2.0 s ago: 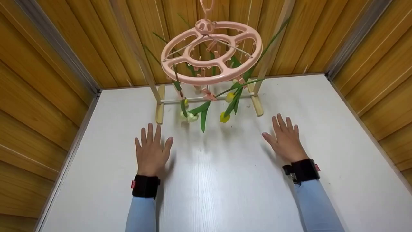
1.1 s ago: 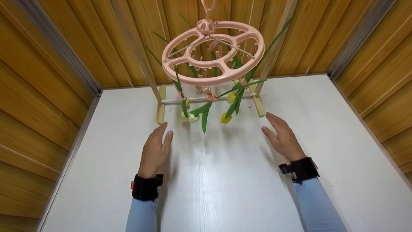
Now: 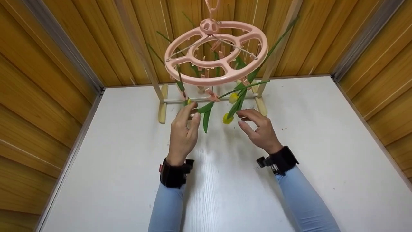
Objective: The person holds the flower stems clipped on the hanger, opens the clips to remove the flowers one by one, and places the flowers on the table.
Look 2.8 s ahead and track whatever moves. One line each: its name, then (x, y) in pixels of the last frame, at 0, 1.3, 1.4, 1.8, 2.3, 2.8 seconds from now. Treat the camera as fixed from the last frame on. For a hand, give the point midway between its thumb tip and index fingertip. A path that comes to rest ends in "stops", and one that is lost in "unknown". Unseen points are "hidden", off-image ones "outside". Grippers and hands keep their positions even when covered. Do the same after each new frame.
white tulip with green stem: (210, 105) (216, 103) (216, 103) (218, 105) (218, 107) (217, 109)
left hand: (201, 110) (215, 103) (215, 103) (214, 103) (213, 103) (210, 99)
right hand: (241, 119) (222, 106) (221, 106) (221, 106) stops

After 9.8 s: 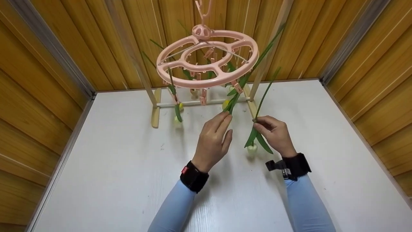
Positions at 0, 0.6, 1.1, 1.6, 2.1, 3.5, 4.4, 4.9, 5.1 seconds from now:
white tulip with green stem: (256, 122) (264, 122) (274, 123) (279, 125) (279, 128) (277, 133) stops
left hand: (235, 125) (238, 128) (242, 131) (247, 135) (249, 139) unknown
right hand: (257, 125) (266, 124) (277, 124) (282, 127) (284, 131) (284, 136) (281, 132) (275, 128) (271, 127)

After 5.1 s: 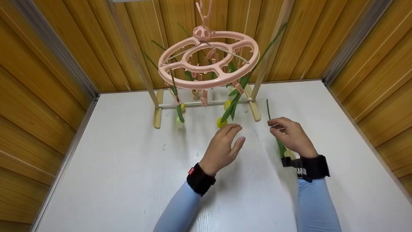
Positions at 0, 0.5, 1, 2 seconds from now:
left hand: (248, 134) (241, 128) (242, 115) (239, 88)
right hand: (272, 128) (261, 122) (251, 113) (240, 101)

